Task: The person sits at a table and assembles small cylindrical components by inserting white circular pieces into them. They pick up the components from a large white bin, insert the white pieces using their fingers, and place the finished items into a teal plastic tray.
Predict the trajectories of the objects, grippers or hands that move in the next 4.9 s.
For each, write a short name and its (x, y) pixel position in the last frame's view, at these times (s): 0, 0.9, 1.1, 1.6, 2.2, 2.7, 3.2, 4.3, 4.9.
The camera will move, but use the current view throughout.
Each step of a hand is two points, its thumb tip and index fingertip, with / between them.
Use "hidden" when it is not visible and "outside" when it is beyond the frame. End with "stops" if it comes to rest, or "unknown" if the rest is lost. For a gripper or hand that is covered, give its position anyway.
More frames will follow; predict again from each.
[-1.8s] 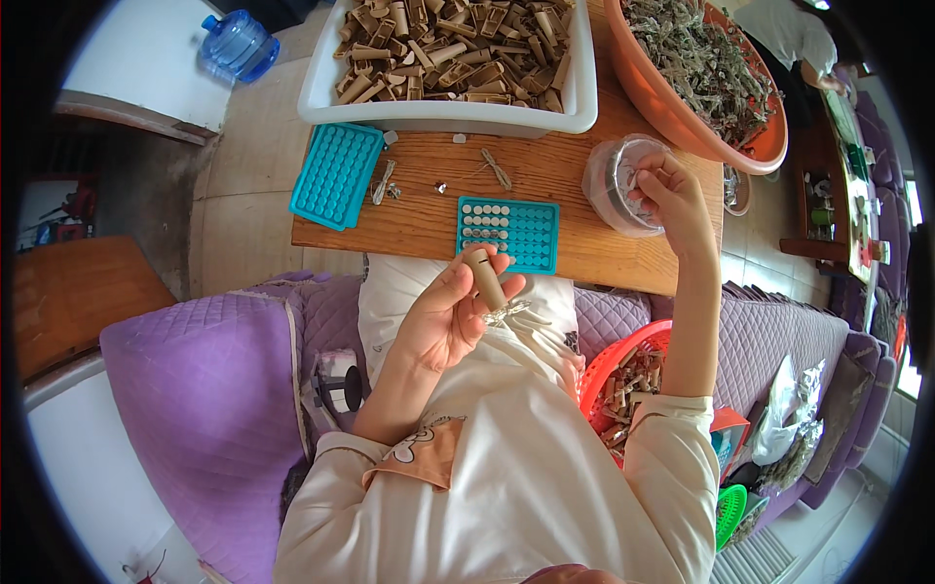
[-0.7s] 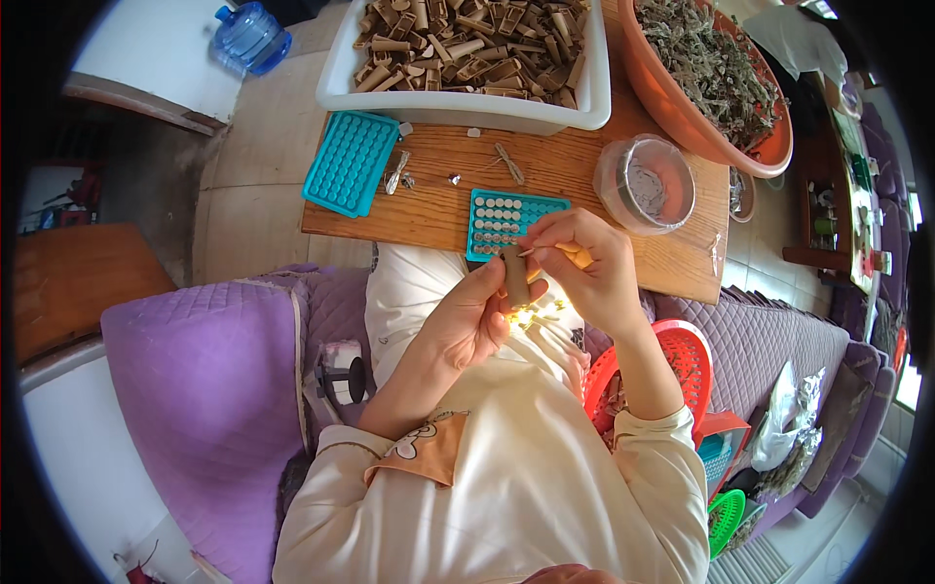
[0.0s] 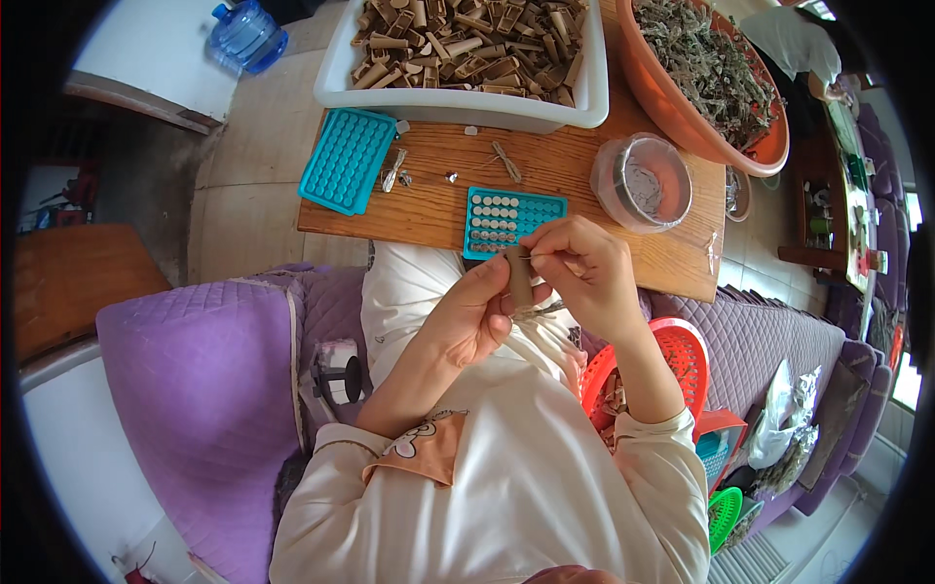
brown cork-shaped casing with wire lights: (520, 277) (529, 290) (527, 290) (495, 258) (564, 311) (580, 308) hidden hidden hidden
silver wire light bundle: (507, 162) (507, 162) (507, 162) (507, 162) (507, 162) (507, 162) (507, 162) (442, 210) (469, 226)
left hand: (489, 253)/(526, 256) (521, 269)/(540, 259) (523, 270)/(538, 257) (514, 279)/(507, 240) (544, 370)/(528, 293) (605, 332)/(597, 293) (464, 187)/(458, 163) (454, 218)/(440, 199) (466, 229)/(454, 196)
right hand: (541, 263)/(539, 254) (548, 269)/(550, 267) (546, 271)/(550, 269) (563, 252)/(561, 245) (586, 324)/(536, 301) (579, 310)/(563, 307) (674, 360)/(676, 349) (521, 21)/(521, 18) (503, 27)/(500, 11)

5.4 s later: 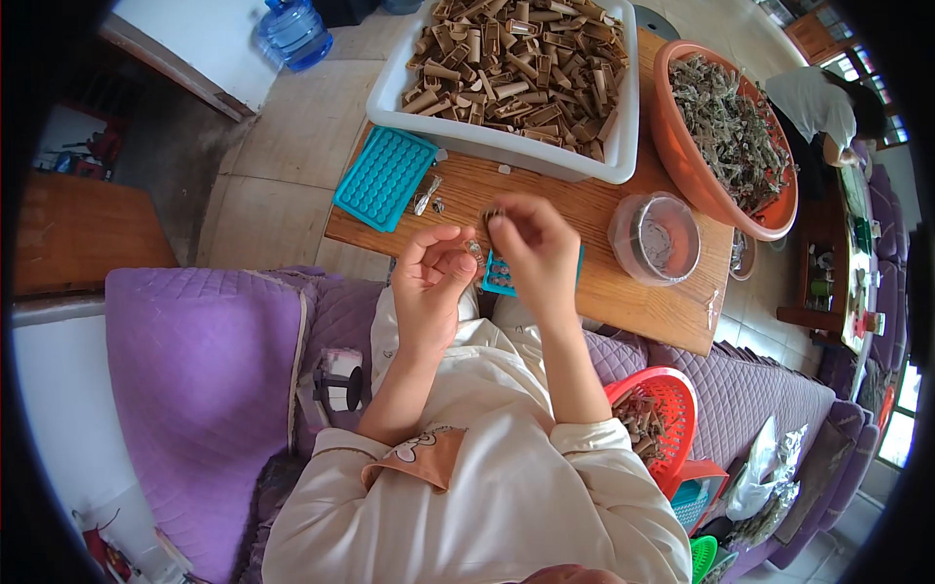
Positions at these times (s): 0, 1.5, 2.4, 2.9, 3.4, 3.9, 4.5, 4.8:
silver wire light bundle: (473, 255) (486, 289) hidden hidden hidden hidden hidden hidden
brown plastic battery-holder shell: (492, 222) (473, 267) (497, 290) (503, 334) (494, 341) (492, 329) (482, 322) (484, 322)
silver button battery: hidden hidden hidden hidden hidden (507, 314) (483, 310) (485, 309)
left hand: (472, 257)/(455, 230) (474, 273)/(469, 243) (491, 294)/(496, 269) (503, 335)/(515, 314) (496, 336)/(508, 325) (492, 325)/(503, 308) (483, 314)/(497, 306) (486, 311)/(499, 302)
right hand: (499, 215)/(501, 198) (501, 284)/(511, 271) (502, 302)/(510, 268) (518, 327)/(511, 304) (542, 245)/(539, 231) (518, 312)/(524, 305) (536, 288)/(540, 275) (541, 288)/(543, 273)

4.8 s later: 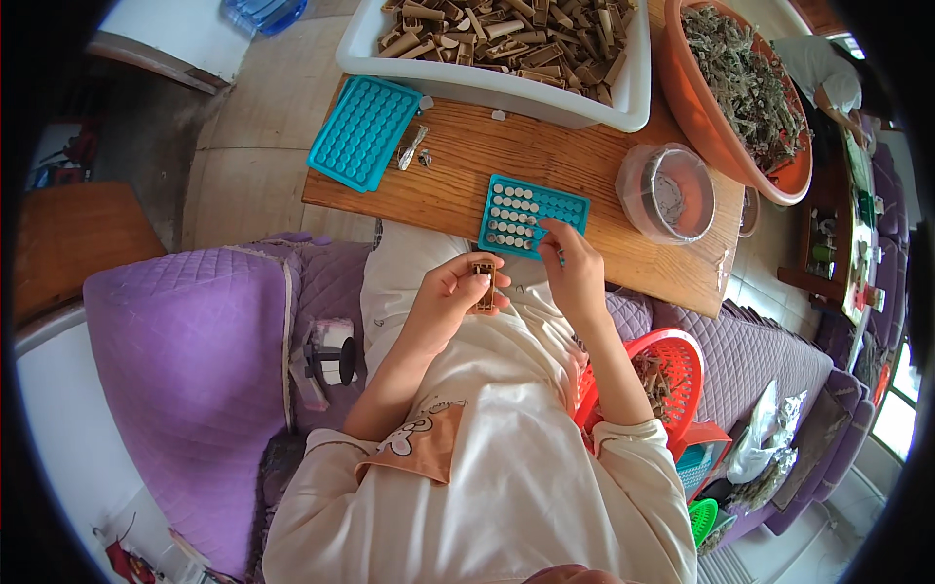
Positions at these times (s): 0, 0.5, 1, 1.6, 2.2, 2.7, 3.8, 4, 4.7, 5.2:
brown plastic battery-holder shell: (482, 286) (506, 289) (526, 291) (504, 284) (491, 280) (506, 284) (540, 310) (530, 284) (503, 256) (515, 269)
brown plastic cover shell: hidden hidden hidden hidden hidden hidden hidden hidden (605, 180) (531, 270)
silver button battery: (538, 223) (516, 284) (530, 294) hidden hidden hidden hidden hidden hidden hidden
silver button battery: hidden hidden hidden hidden (528, 240) (513, 281) hidden hidden hidden hidden
left hand: (484, 274)/(498, 263) (513, 284)/(525, 267) (524, 308)/(533, 284) (508, 276)/(522, 271) (494, 271)/(509, 260) (509, 287)/(516, 271) (542, 302)/(558, 286) (521, 269)/(539, 252) (493, 263)/(495, 213) (528, 291)/(515, 237)
right hand: (543, 246)/(545, 230) (519, 287)/(534, 279) (538, 294)/(553, 296) (545, 249)/(555, 227) (535, 245)/(540, 235) (523, 285)/(525, 283) (569, 47)/(551, 34) (588, 45)/(579, 31) (628, 192)/(620, 188) (551, 278)/(534, 264)

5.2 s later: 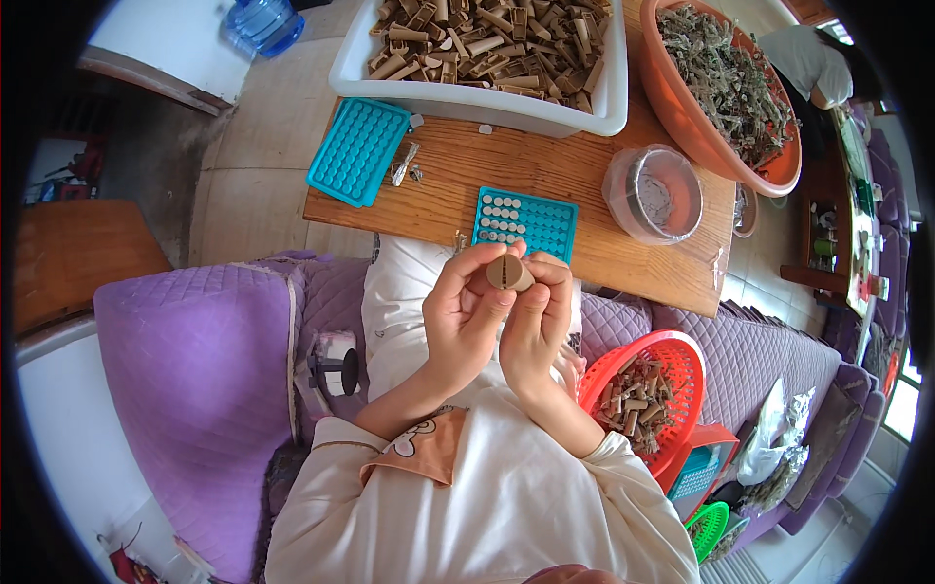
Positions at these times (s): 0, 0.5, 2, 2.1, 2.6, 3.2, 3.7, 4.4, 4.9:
brown plastic battery-holder shell: (498, 273) (502, 285) (486, 268) (486, 269) (492, 277) (482, 279) (494, 287) (520, 286) (523, 295)
brown plastic cover shell: (517, 274) (502, 275) (489, 262) (488, 264) (494, 272) (485, 274) (497, 286) (523, 286) (526, 296)
small white plastic tab: hidden hidden (658, 182) (659, 184) (667, 185) (645, 202) (614, 226) (536, 267) (536, 276)
left hand: (512, 293)/(497, 243) (519, 306)/(516, 257) (479, 268)/(507, 257) (479, 269)/(508, 259) (482, 276)/(515, 265) (468, 265)/(506, 256) (465, 266)/(501, 251) (495, 256)/(536, 259) (504, 266)/(543, 261)
right hand: (536, 281)/(520, 269) (491, 302)/(502, 275) (668, 182)/(660, 180) (669, 183)/(661, 180) (679, 188)/(675, 179) (684, 193)/(671, 188) (627, 218)/(625, 215) (543, 264)/(543, 261) (545, 275)/(549, 273)

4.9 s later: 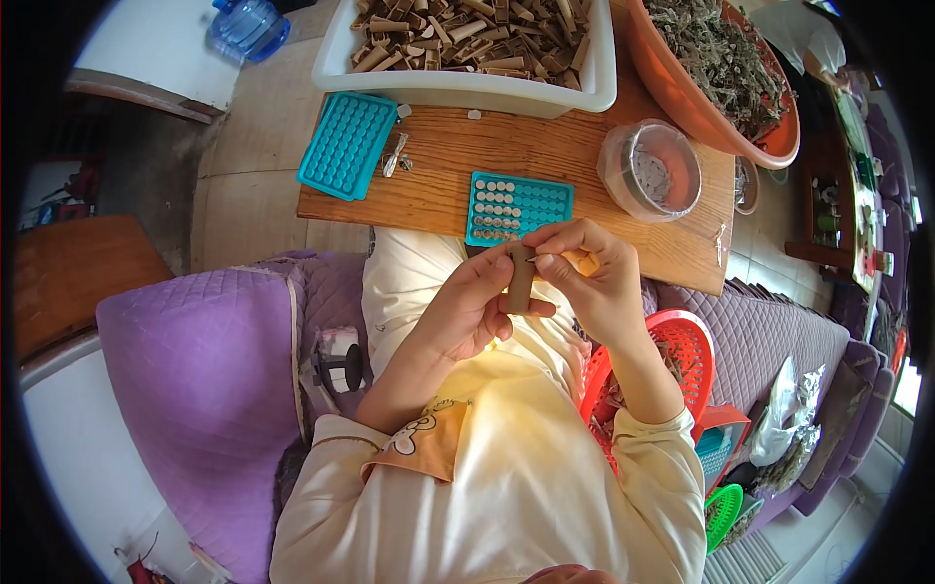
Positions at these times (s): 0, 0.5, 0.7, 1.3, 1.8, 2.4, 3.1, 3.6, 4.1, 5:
brown plastic battery-holder shell: (520, 279) (520, 281) (526, 276) (540, 296) hidden hidden hidden hidden hidden hidden
brown plastic cover shell: (523, 279) (522, 281) (529, 276) (544, 294) hidden hidden hidden hidden hidden hidden
silver wire light bundle: hidden hidden hidden hidden hidden hidden hidden (818, 69) (678, 76) (545, 67)
left hand: (498, 250)/(539, 243) (512, 260)/(534, 248) (517, 254)/(538, 243) (562, 314)/(541, 274) (617, 453)/(612, 438) unknown
right hand: (540, 256)/(545, 254) (535, 262)/(536, 259) (544, 256)/(546, 257) (546, 301)/(559, 273) (656, 371)/(661, 337) (758, 237)/(755, 231) (748, 50)/(761, 56) unknown

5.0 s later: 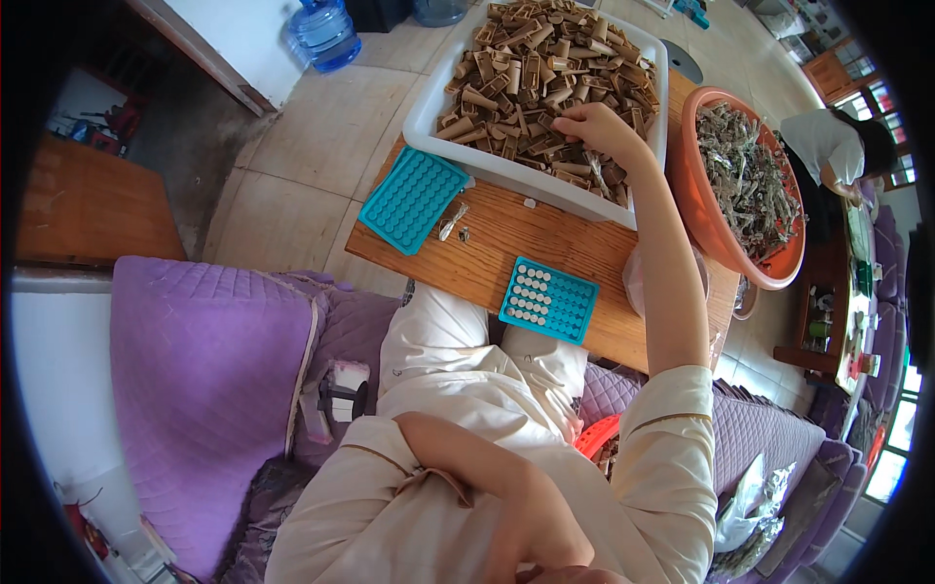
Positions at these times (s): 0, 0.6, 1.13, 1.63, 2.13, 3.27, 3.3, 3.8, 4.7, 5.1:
silver wire light bundle: (598, 172) (571, 260) (555, 318) (537, 333) (535, 351) (543, 330) (544, 333) (553, 340) hidden hidden
brown plastic battery-holder shell: (562, 126) (541, 247) (490, 291) (527, 327) (526, 345) (540, 325) (541, 328) (535, 320) (531, 314) (494, 284)
right hand: (558, 121)/(560, 124) (590, 256)/(554, 267) (551, 306)/(545, 284) (545, 336)/(553, 331) (538, 365)/(545, 352) (556, 352)/(559, 333) (556, 351)/(561, 333) (561, 343)/(568, 324) (527, 324)/(542, 298) (565, 289)/(578, 273)

